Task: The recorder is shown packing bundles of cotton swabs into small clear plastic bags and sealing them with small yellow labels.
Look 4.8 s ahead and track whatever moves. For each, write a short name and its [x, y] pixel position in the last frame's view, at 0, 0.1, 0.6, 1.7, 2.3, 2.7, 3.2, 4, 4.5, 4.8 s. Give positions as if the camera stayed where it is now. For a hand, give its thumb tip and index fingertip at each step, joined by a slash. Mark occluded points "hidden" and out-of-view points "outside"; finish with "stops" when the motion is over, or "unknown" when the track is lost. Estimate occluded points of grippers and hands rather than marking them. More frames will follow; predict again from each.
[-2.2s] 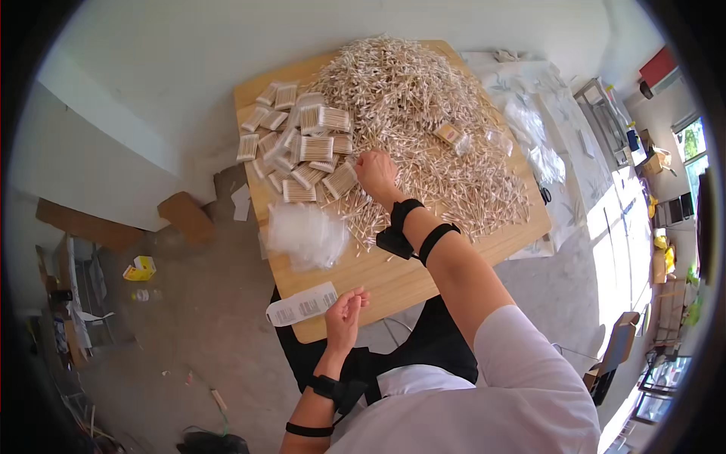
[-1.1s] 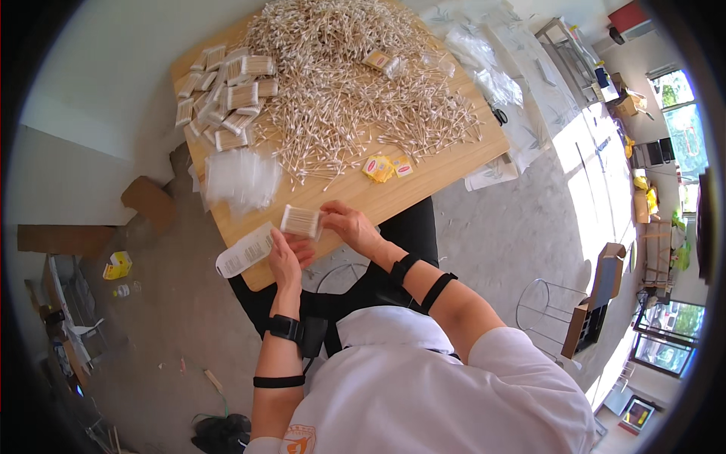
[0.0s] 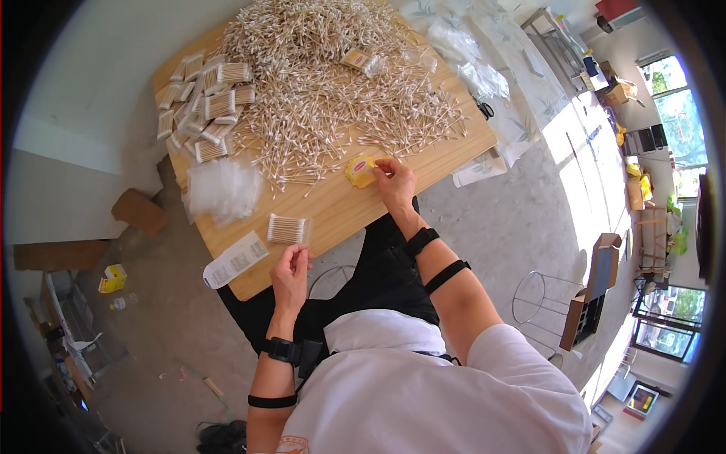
clear bag of cotton swabs: [287, 229] [287, 229] [287, 229] [286, 229] [278, 229] [276, 234] [280, 236] [284, 248] [279, 232] [285, 232]
small yellow label: [360, 167] [360, 167] [357, 166] [361, 165] [329, 210] stops
left hand: [304, 251]/[306, 247] [307, 248]/[310, 245] [333, 241]/[337, 239] [302, 240]/[297, 241] [291, 243]/[290, 243] [291, 246]/[285, 243] [288, 247]/[285, 247] [287, 252]/[288, 252] [290, 245]/[286, 247] [302, 245]/[298, 245]
right hand: [375, 169]/[378, 163] [379, 166]/[381, 161] [362, 167]/[358, 150] [360, 171]/[366, 162] [295, 228]/[299, 227] [289, 234]/[293, 236] [288, 239]/[292, 242] [289, 247]/[295, 251] [296, 238]/[302, 239] [329, 216]/[336, 210]

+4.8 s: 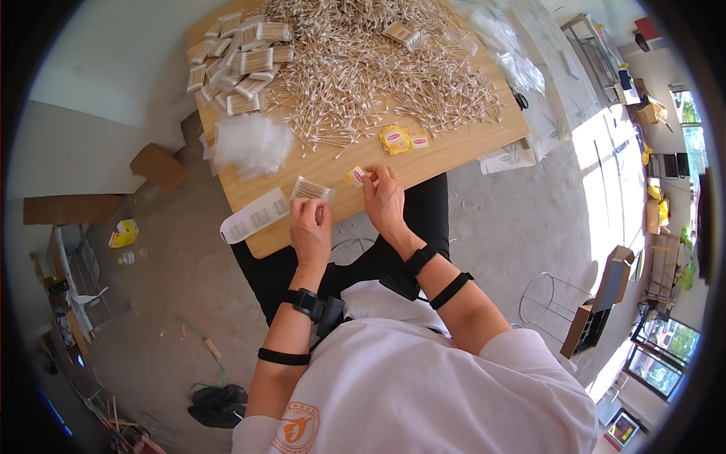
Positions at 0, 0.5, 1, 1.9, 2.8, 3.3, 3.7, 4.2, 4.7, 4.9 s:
small yellow label: [357, 176] [357, 177] [366, 191] hidden hidden hidden hidden hidden hidden hidden
small yellow label: [394, 137] [394, 137] [394, 137] [394, 137] [394, 137] [398, 138] [361, 189] [352, 221] [345, 201] [338, 200]
left hand: [326, 207]/[323, 206] [324, 204]/[323, 203] [325, 202]/[322, 202] [322, 200]/[319, 201] [310, 196]/[305, 197] [319, 200]/[315, 201] [340, 202]/[333, 197] [348, 225]/[341, 220] [324, 203]/[321, 202] [321, 200]/[318, 201]
right hand: [357, 181]/[364, 176] [351, 181]/[359, 168] [364, 199]/[384, 186] [372, 216]/[379, 203] [400, 152]/[404, 149] [401, 145]/[409, 142] [361, 197]/[358, 194] [355, 219]/[357, 217] [349, 199]/[350, 205] [342, 199]/[343, 204]

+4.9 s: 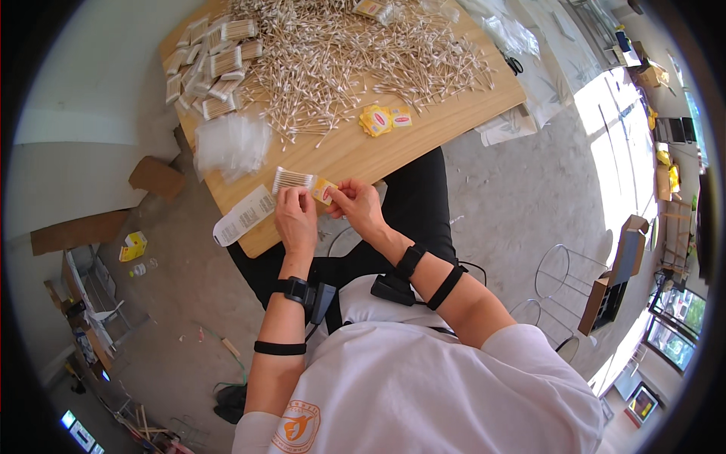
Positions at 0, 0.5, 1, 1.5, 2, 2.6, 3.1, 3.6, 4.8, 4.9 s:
clear bag of cotton swabs: [293, 182] [293, 181] [293, 176] [296, 176] [302, 176] [306, 171] [309, 168] [312, 173] stops
small yellow label: [324, 191] [320, 194] [317, 194] [309, 185] [317, 183] [318, 172] [320, 166] [321, 171] [314, 172] [314, 172]
left hand: [308, 192]/[305, 193] [306, 192]/[302, 193] [306, 195]/[303, 194] [308, 195]/[305, 193] [304, 190]/[297, 179] [293, 185]/[286, 163] [305, 186]/[294, 157] [309, 193]/[303, 162] stops
right hand: [329, 189]/[332, 193] [322, 189]/[327, 191] [323, 191]/[327, 193] [316, 193]/[319, 193] [324, 184]/[324, 185] [331, 170]/[333, 172] [336, 167]/[337, 166] [331, 172]/[335, 172] [335, 166]/[332, 175] [335, 165]/[331, 174]

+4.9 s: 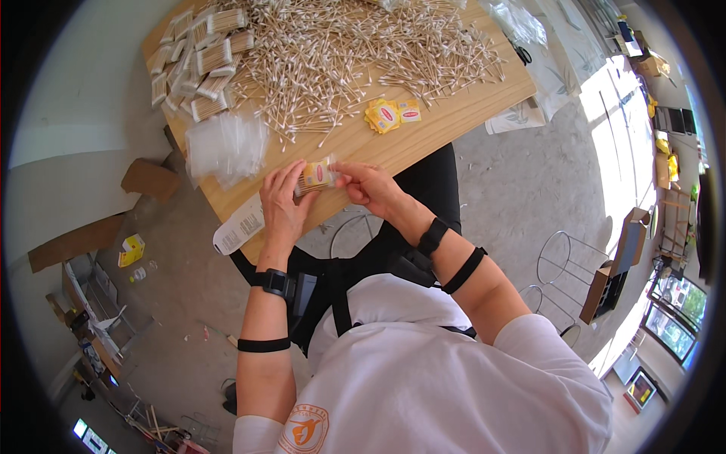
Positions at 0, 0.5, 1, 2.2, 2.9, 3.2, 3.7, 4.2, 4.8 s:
clear bag of cotton swabs: [314, 176] [313, 176] [313, 175] [319, 175] [319, 175] [317, 176] [317, 177] [317, 182] [314, 208]
left hand: [313, 194]/[304, 162] [312, 193]/[299, 155] [313, 195]/[298, 155] [328, 214]/[308, 167] [333, 219]/[308, 167] [335, 220]/[306, 167] [330, 211]/[294, 162] [317, 199]/[289, 165] [306, 207]/[304, 198]
right hand: [339, 165]/[335, 173] [341, 158]/[328, 171] [333, 172]/[330, 178] [337, 169]/[337, 178] [342, 152]/[330, 171] [338, 152]/[326, 174] [341, 169]/[346, 167] [339, 179]/[344, 174] [328, 208]/[323, 191]

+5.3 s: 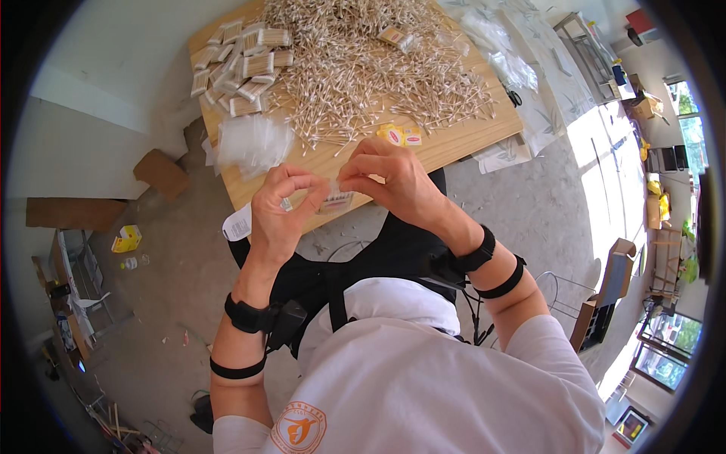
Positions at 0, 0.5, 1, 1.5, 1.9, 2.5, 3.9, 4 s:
clear bag of cotton swabs: [335, 197] [334, 192] [334, 199] [335, 196] [339, 204] [338, 195] [325, 145] [319, 150]
left hand: [325, 194]/[323, 185] [324, 195]/[319, 187] [327, 199]/[321, 193] [327, 202]/[320, 196] [330, 205]/[323, 200] [332, 200]/[322, 194] [338, 171]/[284, 119] [341, 168]/[290, 118]
right hand: [347, 188]/[349, 180] [345, 190]/[347, 181] [343, 197]/[347, 187] [351, 196]/[352, 188] [345, 202]/[348, 194] [351, 190]/[356, 183] [353, 142]/[340, 144] [350, 147]/[332, 147]

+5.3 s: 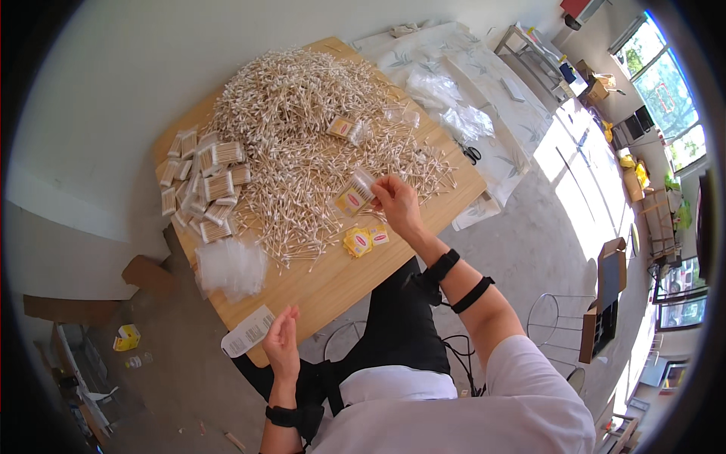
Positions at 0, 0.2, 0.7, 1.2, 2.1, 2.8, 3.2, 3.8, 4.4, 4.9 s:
clear bag of cotton swabs: [355, 194] [384, 139] [362, 125] [350, 119] [441, 129] [429, 128] [458, 161] [437, 139] [412, 136] [412, 136]
labeled pack of cotton swabs: [345, 128] [345, 128] [345, 128] [338, 127] [438, 128] [426, 125] [456, 158] [428, 131] stops
left hand: [290, 319]/[288, 306] [297, 330]/[298, 320] [323, 312]/[327, 306] [332, 310]/[337, 304] [338, 314]/[343, 308] [315, 317]/[320, 311] [322, 317]/[327, 312] [331, 313]/[337, 308] [280, 306]/[281, 297] [269, 311]/[272, 302]
right hand: [372, 188]/[372, 189] [395, 140]/[392, 141] [357, 147]/[374, 118] [340, 144]/[350, 122] [445, 115]/[436, 120] [436, 115]/[439, 125] [461, 147]/[468, 160] [449, 132]/[457, 137] [238, 200]/[247, 191] [243, 188]/[253, 183]

